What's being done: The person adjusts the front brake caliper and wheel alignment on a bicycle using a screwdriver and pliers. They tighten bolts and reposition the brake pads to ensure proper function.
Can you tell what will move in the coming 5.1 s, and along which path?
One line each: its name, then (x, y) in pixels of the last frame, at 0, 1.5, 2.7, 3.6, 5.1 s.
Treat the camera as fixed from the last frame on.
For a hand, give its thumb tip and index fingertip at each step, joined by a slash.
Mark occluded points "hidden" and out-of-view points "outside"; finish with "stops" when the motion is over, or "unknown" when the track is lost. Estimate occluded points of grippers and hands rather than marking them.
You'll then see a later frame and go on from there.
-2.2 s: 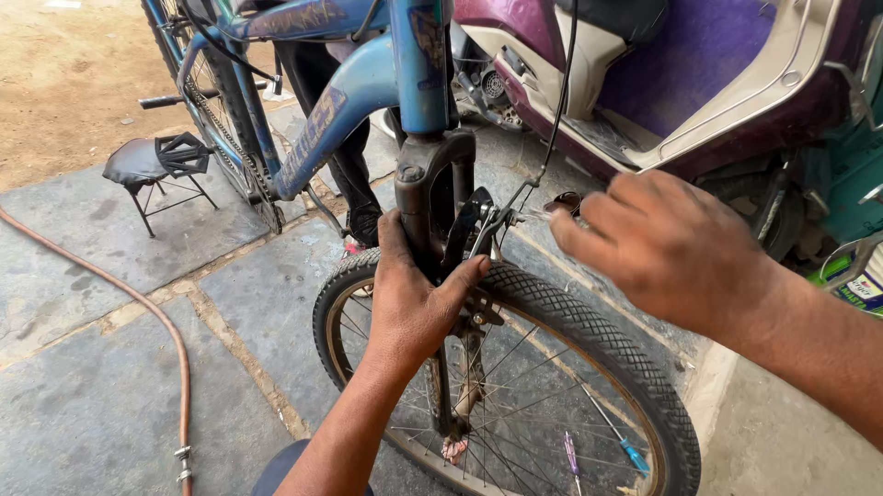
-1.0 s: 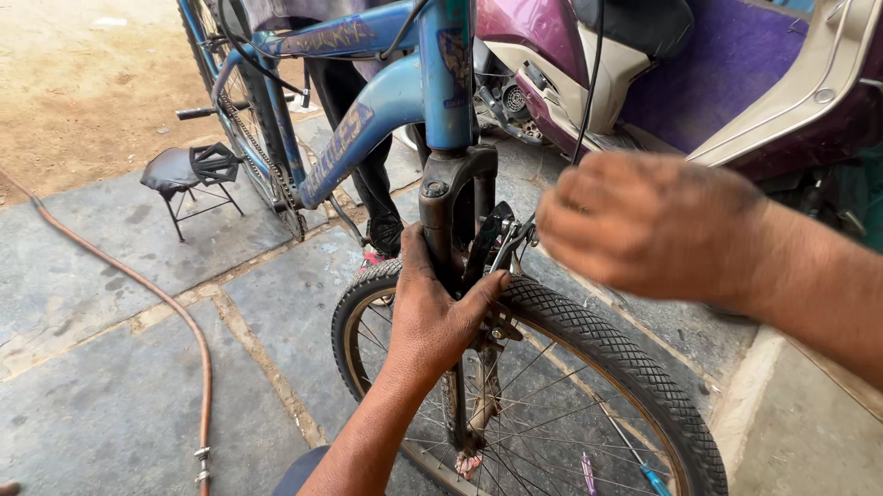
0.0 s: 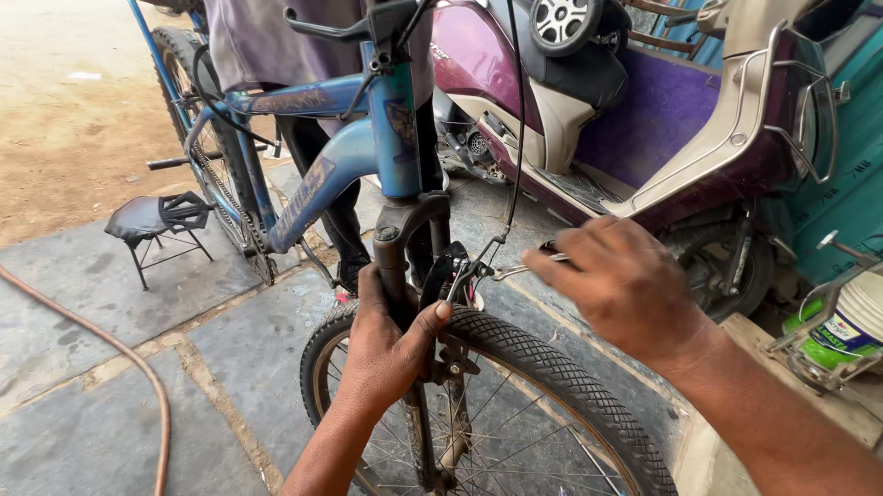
small steel wrench: (530, 266) hidden (498, 297) (463, 285) hidden
blue Hercules bicycle: (375, 231) (365, 248) (361, 247) (350, 248) (343, 240)
left hand: (451, 304)/(401, 275) (450, 334)/(399, 296) (443, 334)/(397, 296) (451, 340)/(406, 291) (446, 326)/(390, 275)
right hand: (554, 262)/(536, 255) (553, 290)/(539, 270) (512, 313)/(510, 314) (509, 294)/(483, 273) unknown

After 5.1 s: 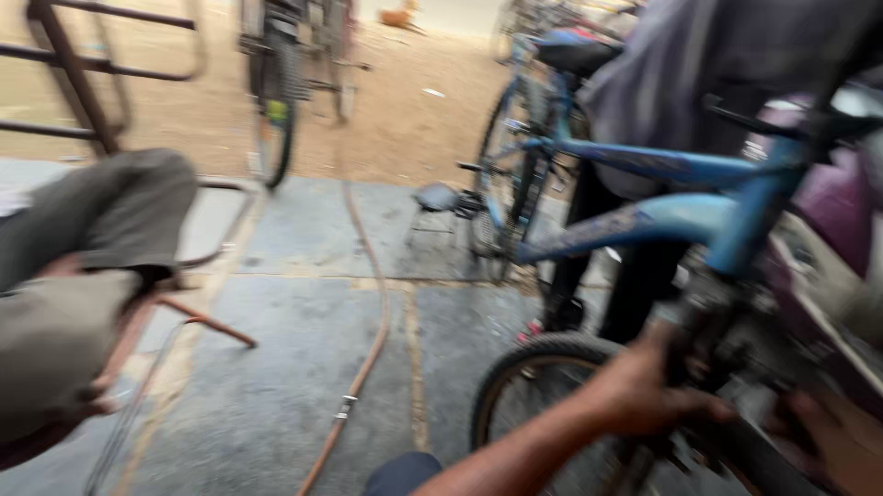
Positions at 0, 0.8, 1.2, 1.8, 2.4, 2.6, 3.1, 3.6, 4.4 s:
small steel wrench: hidden hidden (814, 394) (779, 384) (767, 375) (767, 376) outside outside (655, 484)
blue Hercules bicycle: (669, 276) (681, 306) (674, 303) (667, 293) (665, 293) (662, 293) (668, 296) (680, 313) (647, 311)
left hand: (732, 400)/(683, 327) (719, 425)/(686, 365) (715, 420)/(675, 361) (708, 405)/(673, 349) (705, 403)/(669, 346) (703, 404)/(667, 345) (709, 411)/(674, 352) (664, 453)/(635, 407) (670, 457)/(692, 443)

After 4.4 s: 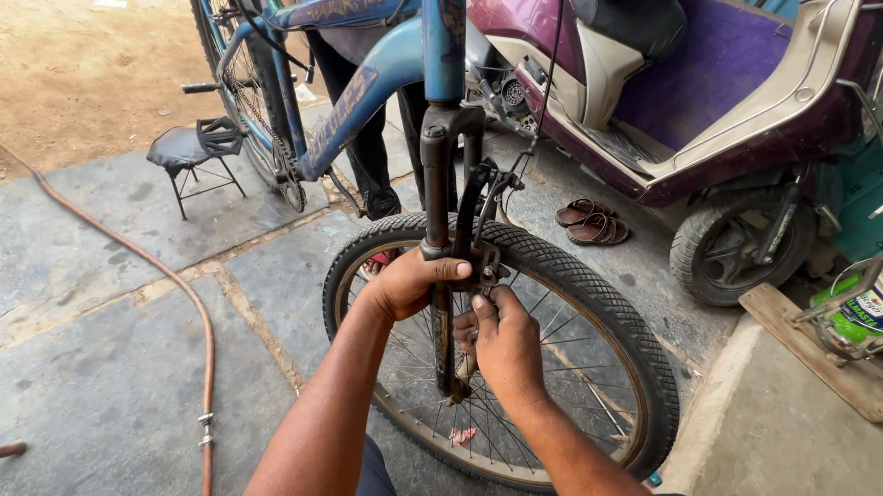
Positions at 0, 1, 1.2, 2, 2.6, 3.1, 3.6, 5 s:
small steel wrench: (483, 292) (530, 252) (543, 242) (498, 268) (471, 283) (467, 301) (465, 291) hidden
right hand: (475, 298)/(469, 310) (454, 271)/(461, 247) (533, 260)/(536, 243) (493, 278)/(487, 244) (477, 280)/(487, 267) (483, 282)/(481, 261) (486, 271)/(489, 264) outside

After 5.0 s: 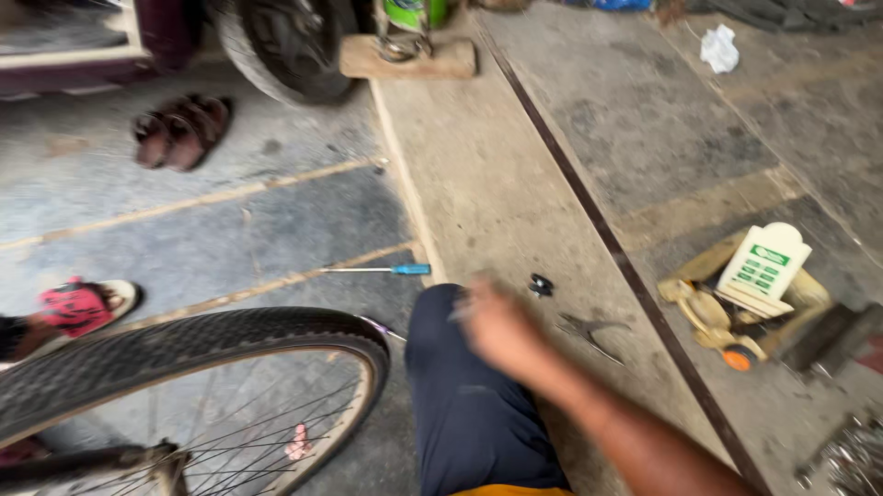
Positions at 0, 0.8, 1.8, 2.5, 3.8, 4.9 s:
blue Hercules bicycle: (166, 400) (166, 400) (166, 400) (166, 400) (166, 400) outside
black brake pad: (541, 287) (527, 284) outside outside outside outside
right hand: (464, 305)/(473, 286) (520, 272)/(517, 258) (256, 488)/(260, 492) (263, 473)/(266, 481) outside outside

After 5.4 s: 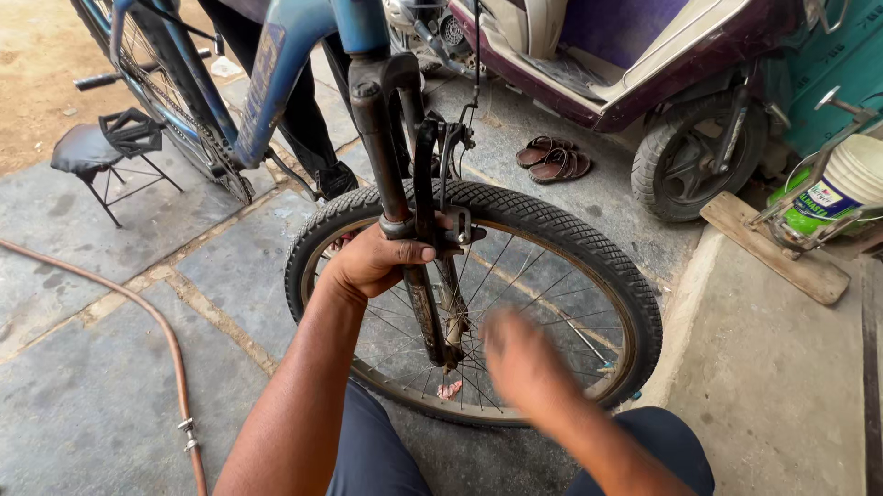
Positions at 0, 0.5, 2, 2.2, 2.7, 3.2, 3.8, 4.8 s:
blue Hercules bicycle: (355, 117) (357, 122) (373, 109) (375, 111) (372, 112) (363, 113) (357, 110) (356, 109)
right hand: (492, 345)/(490, 338) (491, 419)/(481, 419) (480, 249)/(479, 235) (474, 240)/(478, 232) (468, 250)/(477, 236) (458, 272)/(494, 254) (455, 250)/(480, 237) (420, 255)/(460, 219)

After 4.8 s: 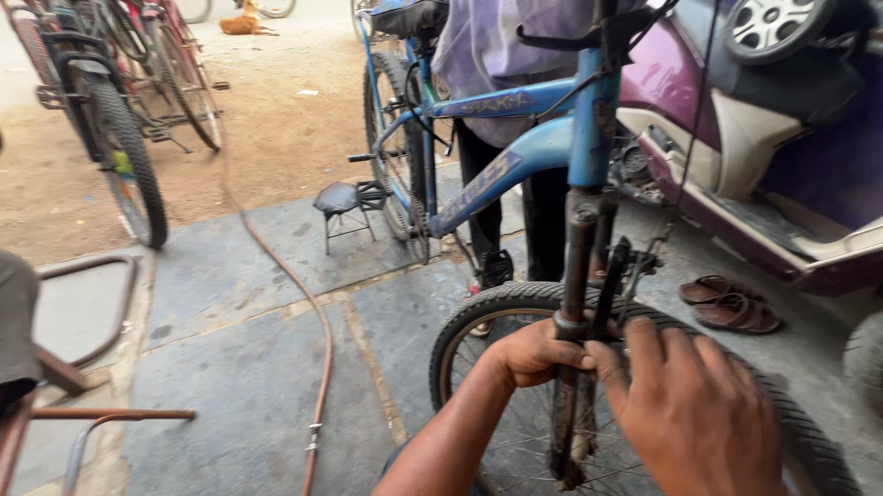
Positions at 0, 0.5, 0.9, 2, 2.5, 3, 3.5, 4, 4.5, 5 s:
small steel wrench: hidden hidden hidden hidden outside outside outside (663, 370) (622, 342) hidden
blue Hercules bicycle: (552, 216) (552, 216) (550, 219) (547, 234) (549, 242) (552, 252) (555, 262) (537, 254) (541, 274) (542, 292)
black brake pad: hidden (619, 350) hidden hidden hidden hidden hidden (591, 352) (595, 343) (600, 343)
left hand: (595, 360)/(623, 326) (584, 385)/(606, 350) (589, 360)/(614, 328) (568, 357)/(577, 339) unknown
right hand: (595, 355)/(642, 336) (450, 391)/(451, 326) (546, 424)/(549, 379) (615, 367)/(634, 371) outside outside outside (690, 390)/(686, 371) (644, 334)/(653, 330) (621, 317)/(616, 300)

